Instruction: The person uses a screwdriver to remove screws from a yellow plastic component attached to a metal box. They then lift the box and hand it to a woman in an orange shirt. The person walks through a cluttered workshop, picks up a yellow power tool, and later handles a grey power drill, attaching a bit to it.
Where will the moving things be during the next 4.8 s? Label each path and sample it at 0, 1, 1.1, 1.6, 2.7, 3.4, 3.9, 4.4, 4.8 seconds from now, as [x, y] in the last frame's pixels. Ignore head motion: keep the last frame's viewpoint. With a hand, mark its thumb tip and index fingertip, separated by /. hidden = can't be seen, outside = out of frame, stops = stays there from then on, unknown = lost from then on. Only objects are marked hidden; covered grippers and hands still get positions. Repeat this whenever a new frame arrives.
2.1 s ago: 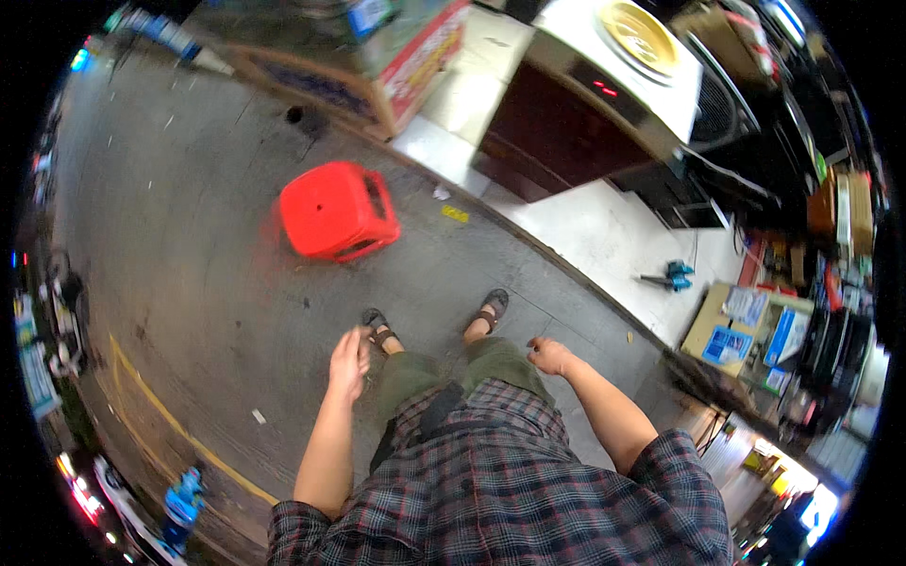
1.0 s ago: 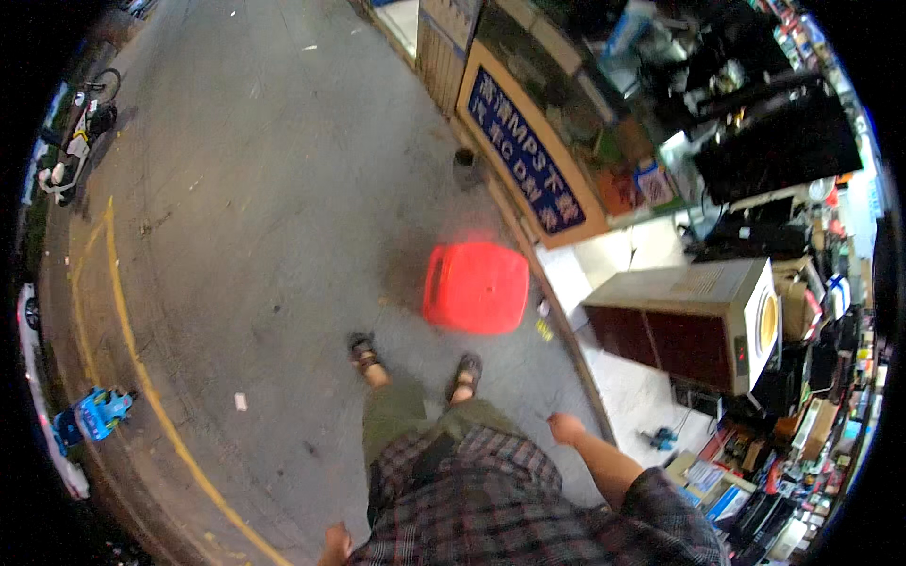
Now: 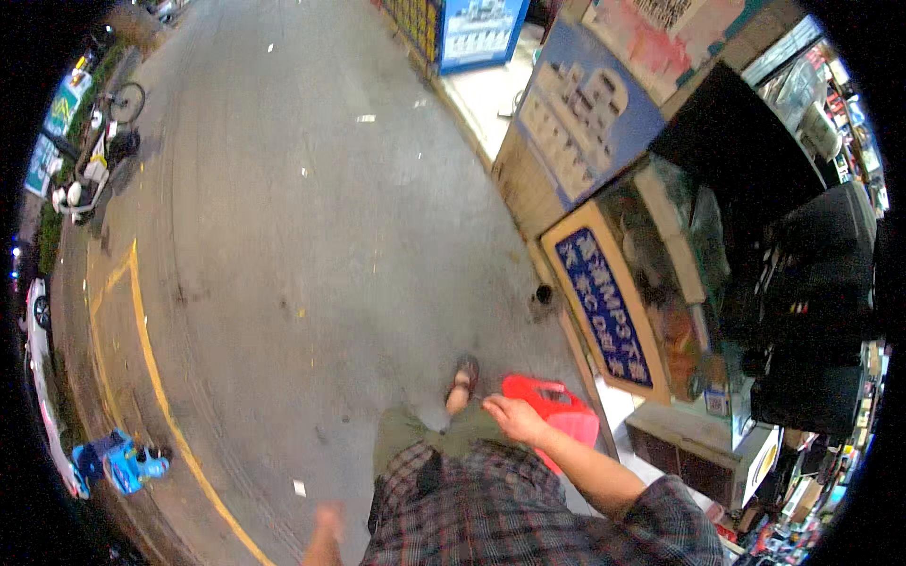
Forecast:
long thin metal screwdriver bit: [484, 405] [394, 85] [395, 78] [416, 45] [586, 4] [597, 11] outside outside hidden
left hand: [334, 495]/[336, 493] [363, 133]/[375, 148] [378, 95]/[390, 110] [389, 41]/[390, 50] [414, 26]/[408, 37] [507, 3]/[500, 10] [540, 1]/[535, 8] [548, 11]/[546, 20] [588, 27]/[588, 37]
right hand: [486, 406]/[485, 401] [408, 71]/[397, 75] [416, 49]/[407, 53] [443, 43]/[436, 51] [580, 4]/[574, 3] [601, 11]/[599, 15] outside outside outside

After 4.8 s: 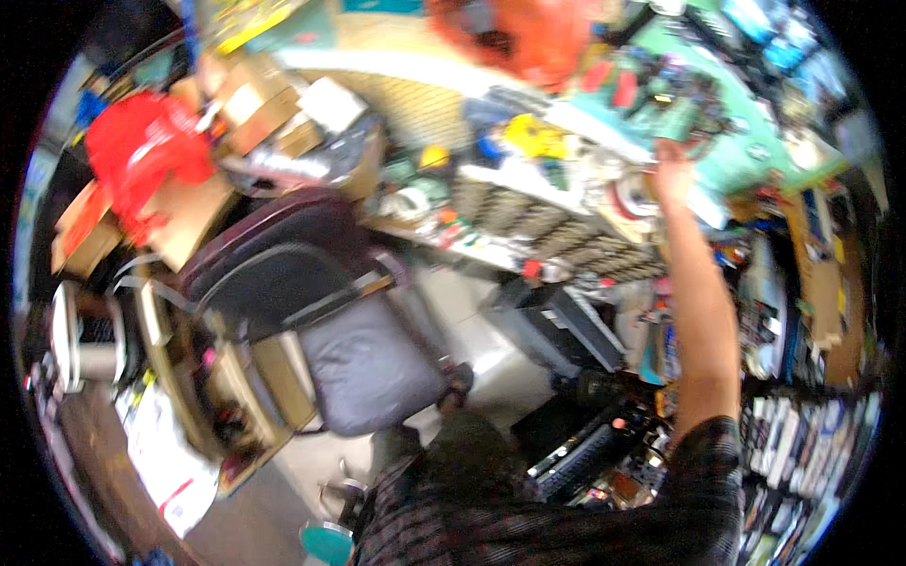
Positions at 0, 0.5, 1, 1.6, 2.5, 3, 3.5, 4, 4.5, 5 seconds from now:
yellow and black electric screwdriver: [143, 385] [143, 385] [143, 385] [144, 381] [192, 514] [328, 525] outside outside outside outside
left hand: [359, 510]/[366, 510] [394, 547]/[403, 548] [165, 428]/[159, 419] [143, 394]/[139, 378] [201, 532]/[188, 506] [335, 564]/[325, 562] outside outside outside outside
right hand: [651, 151]/[652, 142] [650, 178]/[650, 177] [379, 470]/[384, 463] [360, 485]/[369, 479] [219, 504]/[200, 475] [341, 532]/[317, 519] outside outside outside outside

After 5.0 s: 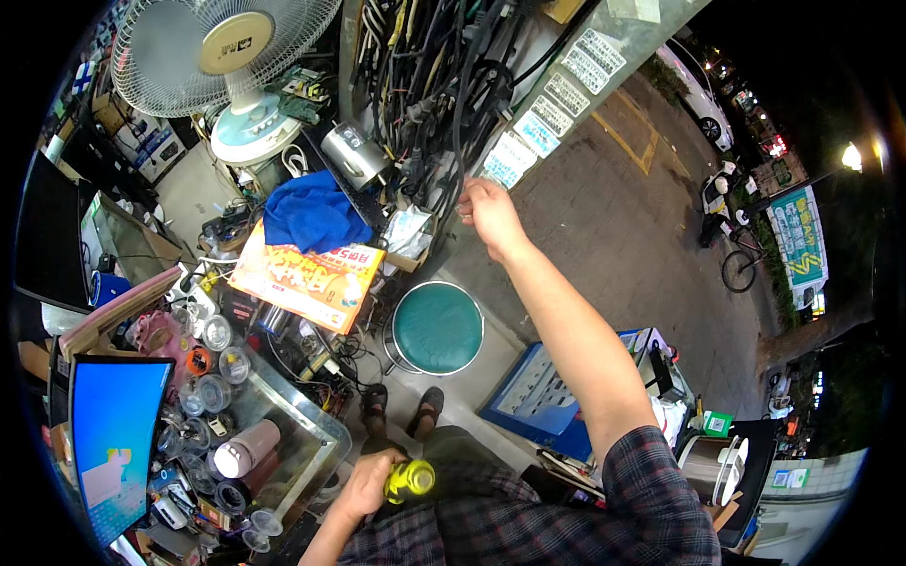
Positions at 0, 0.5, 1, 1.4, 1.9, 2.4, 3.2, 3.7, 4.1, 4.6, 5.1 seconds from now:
yellow and black electric screwdriver: [408, 480] [413, 490] [401, 483] [397, 478] [405, 470] [437, 471] [403, 475] stops
black cord with yellow taped plug: hidden outside outside [542, 168] [514, 300] [456, 318] [435, 325] stops
black charger cable: [459, 177] [464, 168] [442, 194] [442, 194] hidden hidden [432, 206] [449, 166] [454, 186] [443, 198] [472, 191]
left hand: [396, 465]/[401, 464] [396, 461]/[406, 467] [382, 456]/[396, 462] [385, 452]/[398, 462] [384, 448]/[395, 464] [418, 454]/[418, 468] [380, 451]/[396, 468] [379, 443]/[397, 457] [381, 443]/[396, 457] stops
right hand: [472, 187]/[464, 184] [456, 168]/[455, 170] [499, 111]/[501, 108] outside/[454, 25] [530, 323]/[535, 326] [460, 348]/[461, 331] [434, 220]/[430, 219] [441, 166]/[449, 169] [453, 206]/[457, 201] [457, 185]/[462, 182] [475, 206]/[476, 201]

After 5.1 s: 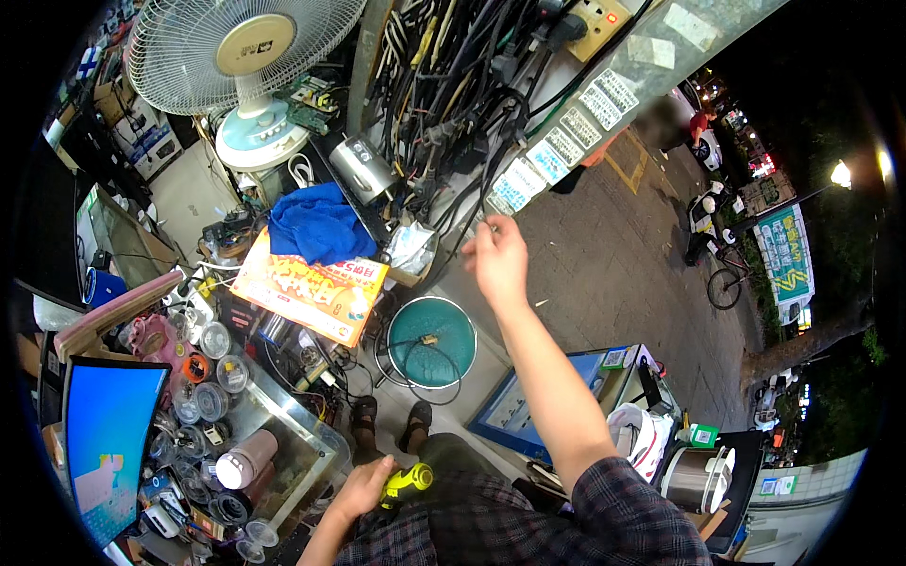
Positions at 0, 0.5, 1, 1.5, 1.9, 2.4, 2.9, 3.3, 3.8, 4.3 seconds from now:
yellow and black electric screwdriver: [406, 483] [406, 483] [403, 483] [404, 483] [386, 473] [325, 352] [294, 308] [290, 314] [298, 319] [364, 422]
orange printed flyer: [309, 290] [309, 290] [309, 290] [309, 290] [309, 290] [309, 290] [302, 267] [291, 262] [300, 269] [293, 295]
black charger cable: [478, 212] [560, 70] [549, 48] [550, 68] [442, 239] stops
left hand: [388, 457]/[393, 471] [387, 459]/[393, 472] [384, 461]/[392, 472] [385, 459]/[390, 469] [367, 450]/[388, 470] [318, 333]/[338, 326] [300, 287]/[319, 276] [288, 295]/[311, 276] [294, 302]/[325, 289] [338, 399]/[369, 407]
right hand: [480, 226]/[480, 221] [586, 37]/[588, 37] [567, 17]/[534, 29] outside [435, 260]/[431, 259] [379, 323]/[375, 323] [367, 287]/[368, 278] [367, 281]/[371, 274] [343, 303]/[345, 295] [379, 356]/[378, 355]

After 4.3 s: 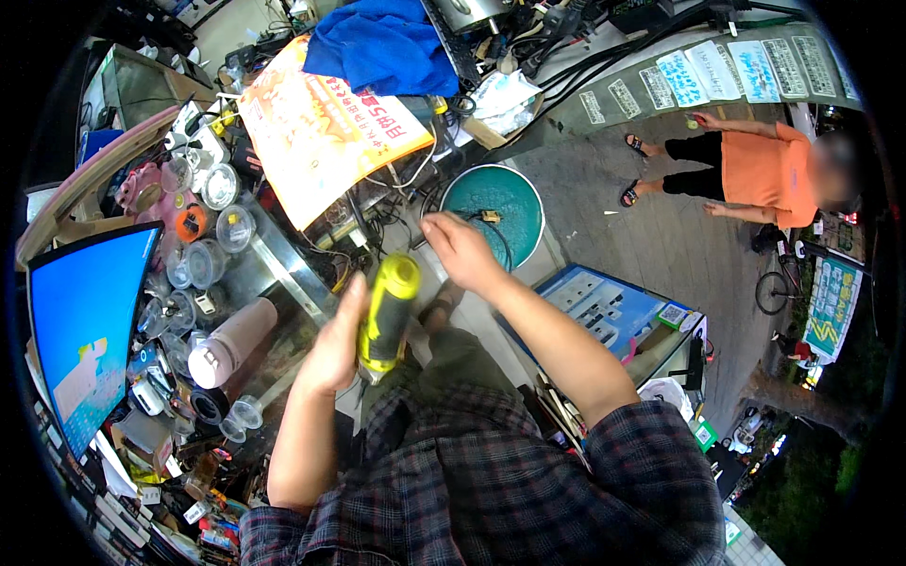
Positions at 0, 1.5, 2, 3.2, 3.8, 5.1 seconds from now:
yellow and black electric screwdriver: [386, 318] [419, 375] [421, 378] [503, 318] [528, 248] [510, 157]
black charger cable: [563, 88] [589, 59] [556, 109] [556, 109] [533, 109] [534, 105]
black adapter with red-taped cable: hidden [626, 12] [625, 80] [732, 222] [593, 123] [608, 128]
left hand: [358, 283]/[398, 298] [427, 404]/[400, 384] [428, 406]/[404, 384] [512, 345]/[523, 259] [538, 258]/[559, 228] [510, 184]/[493, 135]
right hand: [428, 228]/[428, 226] [592, 32]/[583, 27] [598, 96]/[595, 92] [721, 238]/[703, 222] [569, 123]/[544, 126] [545, 122]/[540, 117]

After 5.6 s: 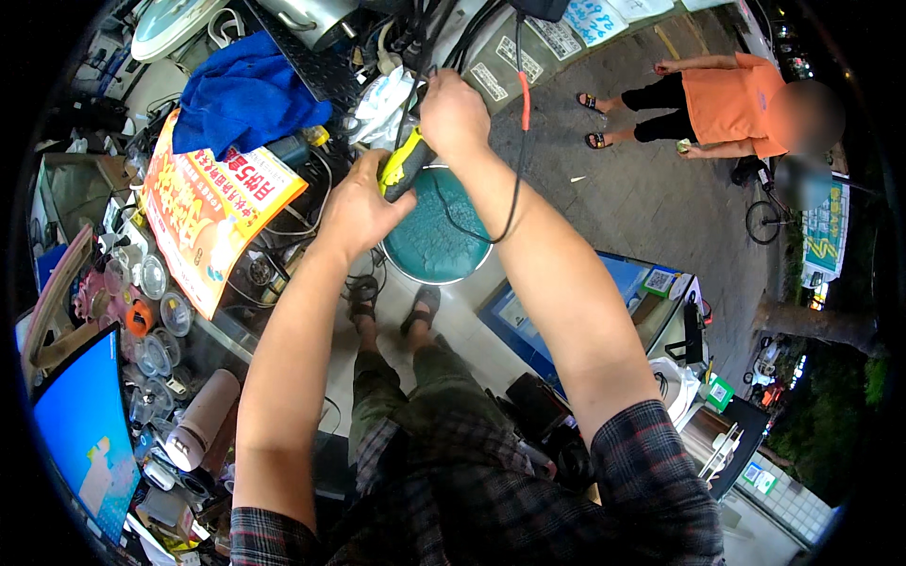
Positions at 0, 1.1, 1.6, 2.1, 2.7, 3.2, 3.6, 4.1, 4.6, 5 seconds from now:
yellow and black electric screwdriver: [402, 166] [408, 320] [394, 308] [414, 352] [441, 392] [378, 368] [373, 364] [382, 384] [401, 413] [417, 281]
black charger cable: [422, 78] [453, 320] [425, 310] [444, 239] [425, 288] [408, 200] [419, 343] [448, 289] [452, 290] hidden
black adapter with red-taped cable: [525, 102] [467, 75] stops
left hand: [410, 193]/[384, 152] [384, 307]/[448, 277] [395, 284]/[403, 280] [431, 348]/[420, 358] [457, 385]/[454, 389] [363, 341]/[400, 357] [353, 338]/[399, 343] [365, 355]/[397, 366] [391, 376]/[425, 386] [343, 401]/[374, 389]
right hand: [435, 79]/[438, 82] [470, 367]/[467, 370] [462, 332]/[452, 324] [478, 287]/[466, 291] [483, 280]/[468, 280] [482, 355]/[473, 339] [430, 357]/[431, 349] [428, 356]/[434, 356] [434, 390]/[401, 373] [435, 312]/[425, 253]

